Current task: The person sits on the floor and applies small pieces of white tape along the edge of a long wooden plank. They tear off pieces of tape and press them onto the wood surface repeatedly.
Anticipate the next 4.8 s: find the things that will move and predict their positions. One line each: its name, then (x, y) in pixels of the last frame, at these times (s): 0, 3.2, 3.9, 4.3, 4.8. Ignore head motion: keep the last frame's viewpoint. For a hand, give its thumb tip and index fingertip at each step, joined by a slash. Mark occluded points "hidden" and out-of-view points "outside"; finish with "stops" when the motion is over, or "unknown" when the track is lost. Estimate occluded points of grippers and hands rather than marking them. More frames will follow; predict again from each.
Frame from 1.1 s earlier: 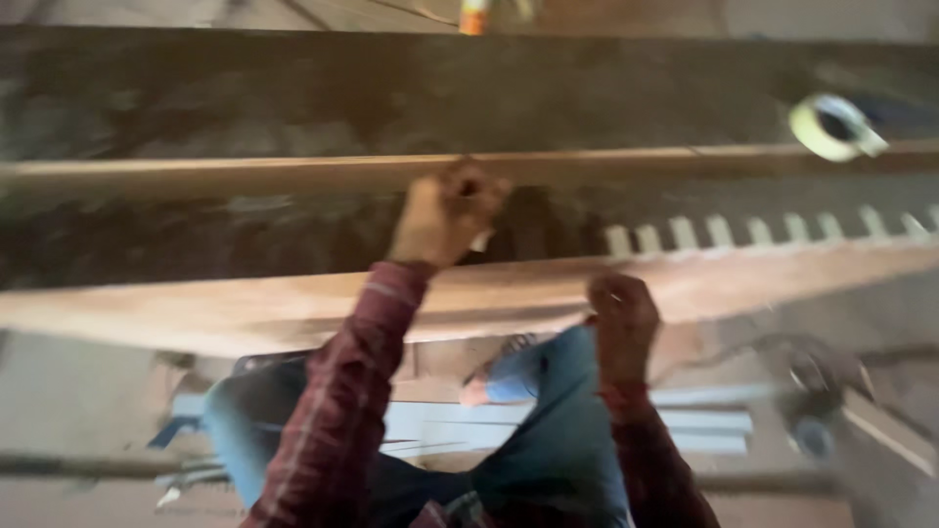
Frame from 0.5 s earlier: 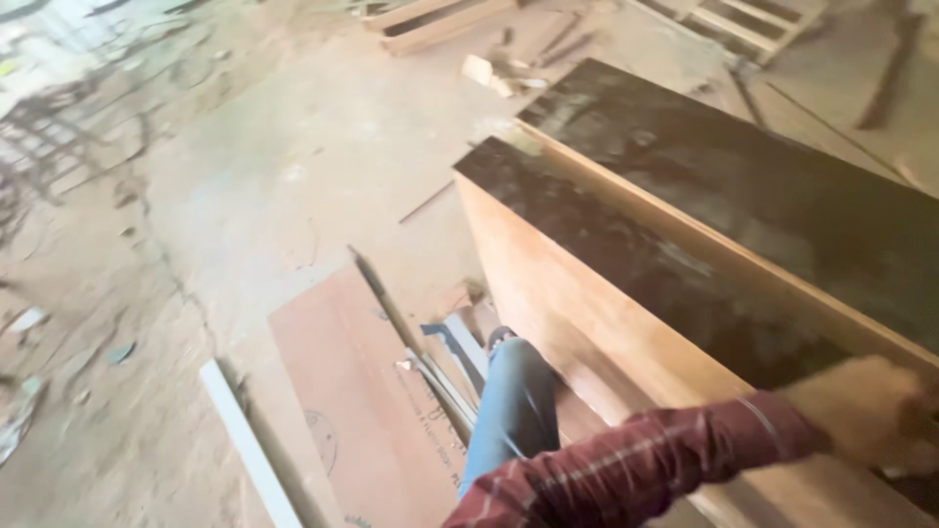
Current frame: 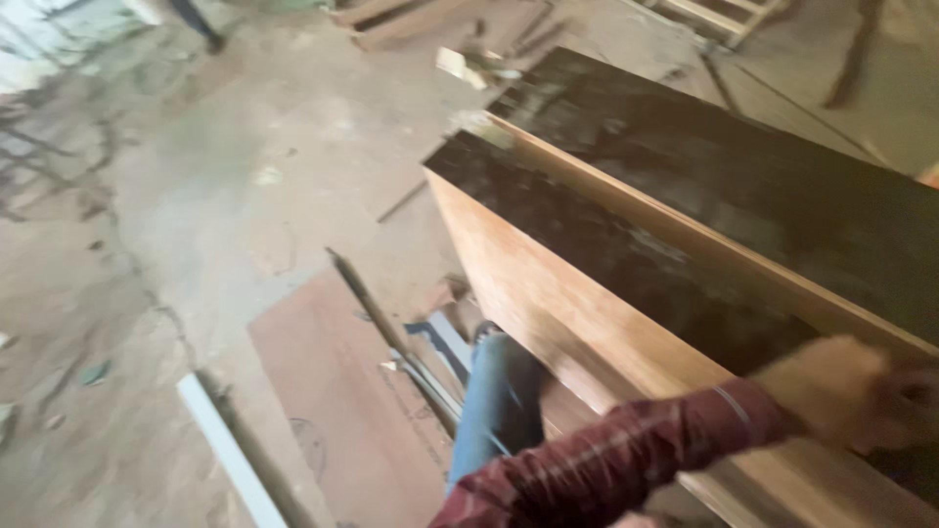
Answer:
crumpled wad of masking tape: hidden (893, 446) outside (935, 458) outside
right hand: (875, 458)/(857, 447) outside outside outside outside

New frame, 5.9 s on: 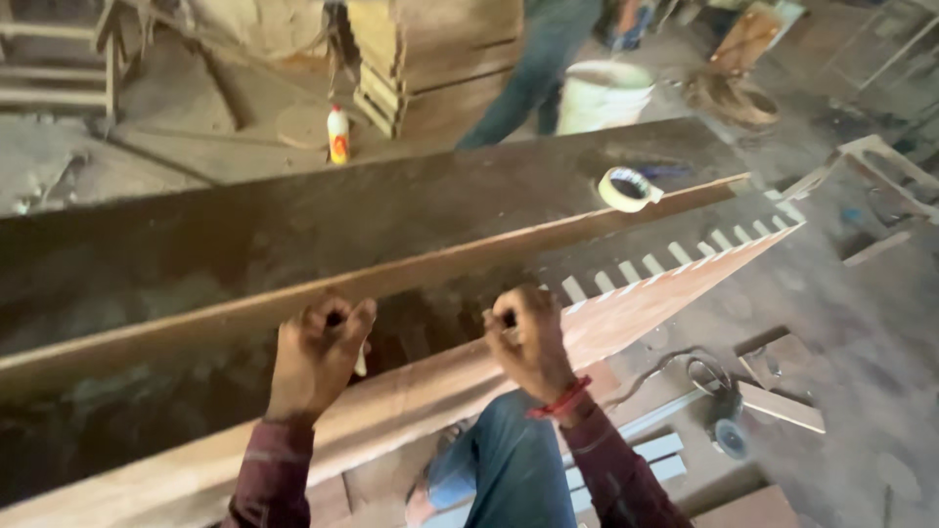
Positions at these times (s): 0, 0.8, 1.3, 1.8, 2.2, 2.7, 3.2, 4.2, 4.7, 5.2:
crumpled wad of masking tape: (361, 359) (359, 362) (362, 359) (359, 358) (358, 353) (358, 349) (365, 343) (349, 325) (354, 328) (349, 322)
strip of masking tape: hidden (495, 322) (497, 327) (500, 331) (500, 338) (462, 453) (398, 352) hidden hidden hidden
left hand: (371, 307)/(356, 332) (368, 309)/(356, 335) (371, 307)/(361, 332) (364, 306)/(357, 331) (363, 304)/(355, 328) (362, 302)/(357, 326) (358, 305)/(366, 329) (377, 320)/(356, 306) (380, 323)/(362, 312) (375, 317)/(357, 308)
right hand: (490, 316)/(501, 312) (503, 319)/(496, 306) (494, 315)/(491, 306) (520, 331)/(514, 311) (506, 334)/(505, 331) (473, 434)/(472, 429) (407, 356)/(398, 335) (489, 345)/(495, 319) (496, 343)/(494, 321) (510, 346)/(513, 324)

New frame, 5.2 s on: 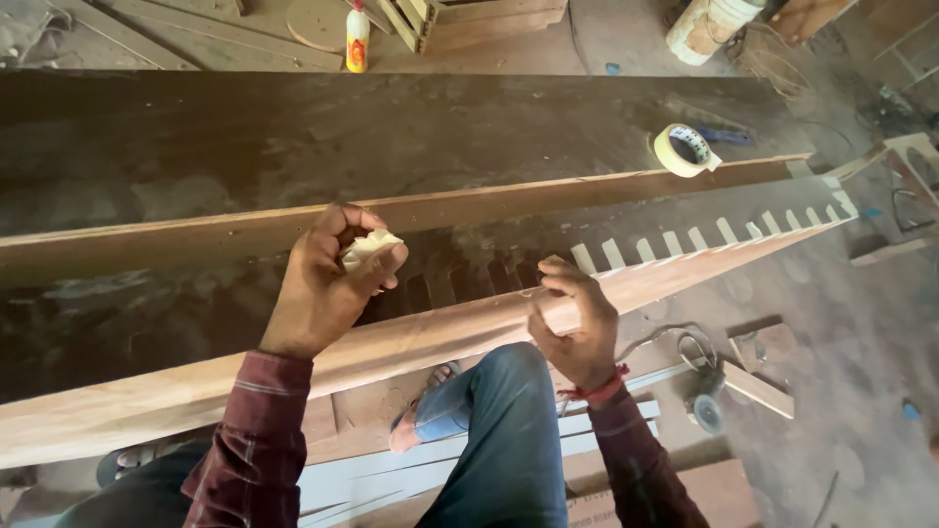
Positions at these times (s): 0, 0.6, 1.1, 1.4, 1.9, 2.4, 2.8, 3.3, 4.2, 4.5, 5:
crumpled wad of masking tape: (370, 249) (370, 251) (370, 259) (378, 271) (344, 253) stops
strip of masking tape: (566, 277) (566, 277) (566, 277) (566, 277) (541, 272) (536, 276) hidden hidden hidden (548, 279) (556, 290)
left hand: (401, 248)/(379, 235) (404, 244)/(384, 238) (402, 248)/(395, 237) (391, 240)/(380, 267) (386, 237)/(373, 265) (383, 236)/(372, 263) stops
right hand: (537, 302)/(546, 278) (551, 275)/(553, 261) (399, 272)/(411, 260) (453, 277)/(452, 262) (558, 270)/(558, 253) (558, 288)/(557, 271) (546, 260)/(555, 257) (546, 248)/(557, 257) (552, 254)/(561, 244) (574, 268)/(567, 255) (556, 269)/(564, 267)

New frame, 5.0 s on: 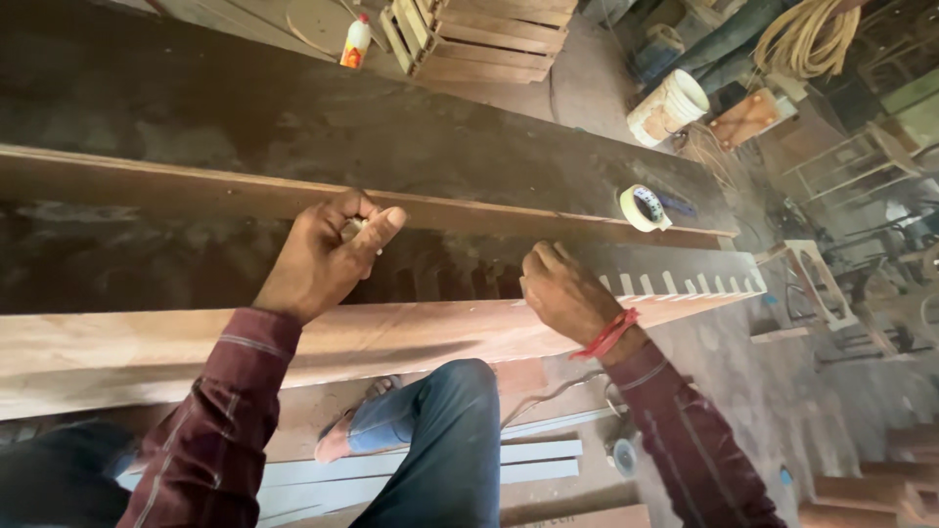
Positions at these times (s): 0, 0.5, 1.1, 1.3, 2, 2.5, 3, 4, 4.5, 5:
strip of masking tape: (537, 296) (545, 306) (529, 316) (459, 386) hidden hidden hidden hidden hidden hidden
left hand: (397, 218)/(381, 239) (399, 220)/(384, 241) (399, 220)/(383, 239) (399, 222)/(383, 243) (396, 216)/(393, 249) (391, 213)/(375, 233) (402, 224)/(398, 215) (396, 222)/(395, 225) unknown
right hand: (530, 285)/(537, 284) (547, 324)/(549, 306) (522, 330)/(524, 327) (477, 388)/(476, 379) (380, 296)/(401, 237) (438, 303)/(455, 263) (624, 305)/(632, 287) (559, 276)/(564, 265) (565, 277)/(576, 267) (563, 301)/(566, 281)

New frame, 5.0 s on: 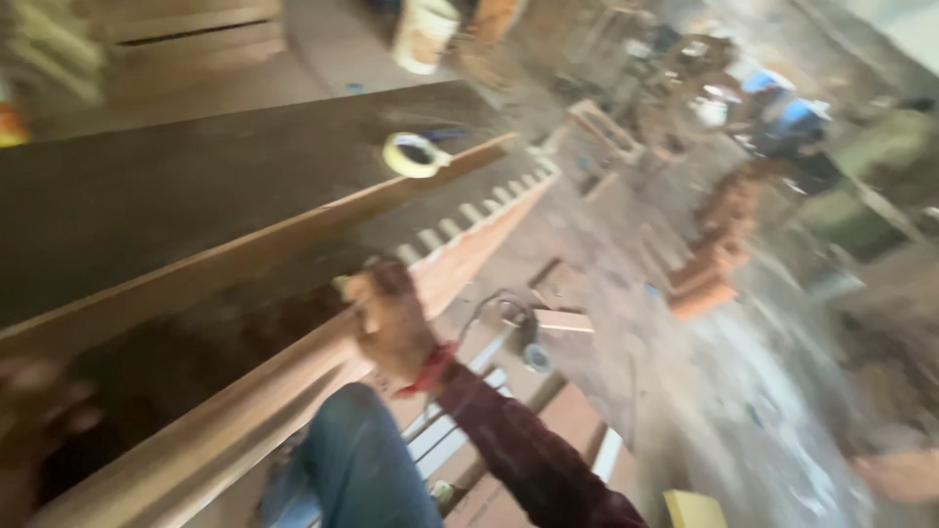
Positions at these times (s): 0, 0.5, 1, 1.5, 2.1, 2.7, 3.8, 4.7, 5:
crumpled wad of masking tape: hidden hidden hidden hidden hidden (39, 419) hidden outside outside
strip of masking tape: (346, 287) (346, 290) (360, 290) (373, 289) (325, 429) (66, 392) hidden hidden hidden
left hand: (50, 389)/(69, 382) (14, 380)/(32, 381) outside/(21, 388) outside/(27, 389) outside/(46, 380) (7, 380)/(47, 354) (4, 376)/(49, 381) (9, 371)/(56, 374) (9, 369)/(55, 373)
right hand: (364, 309)/(352, 290) (342, 289)/(335, 277) (333, 289)/(342, 284) (373, 298)/(369, 295) (337, 427)/(333, 387) (64, 483)/(33, 385) (380, 264)/(374, 257) (383, 263)/(375, 250) (377, 263)/(376, 257)

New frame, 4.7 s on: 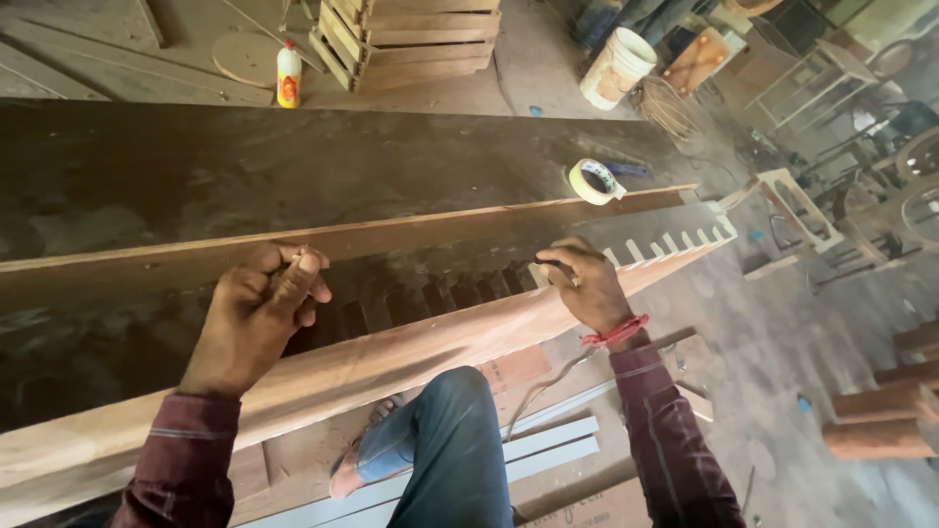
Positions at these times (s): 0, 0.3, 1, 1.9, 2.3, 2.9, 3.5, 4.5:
crumpled wad of masking tape: (298, 260) (297, 261) (297, 260) (297, 257) (299, 260) (298, 259) (296, 257) (392, 361)
strip of masking tape: (538, 274) (537, 274) (553, 278) (548, 284) (545, 286) (547, 285) hidden (398, 354)
left hand: (311, 259)/(325, 272) (312, 258)/(326, 271) (309, 259)/(323, 274) (309, 256)/(322, 271) (310, 262)/(325, 275) (310, 259)/(325, 274) (310, 256)/(323, 272) (359, 356)/(409, 334)
right hand: (548, 270)/(545, 256) (542, 268)/(543, 263) (576, 288)/(577, 278) (543, 276)/(540, 270) (549, 282)/(542, 267) (567, 301)/(570, 291) (551, 298)/(548, 292) (393, 387)/(402, 366)

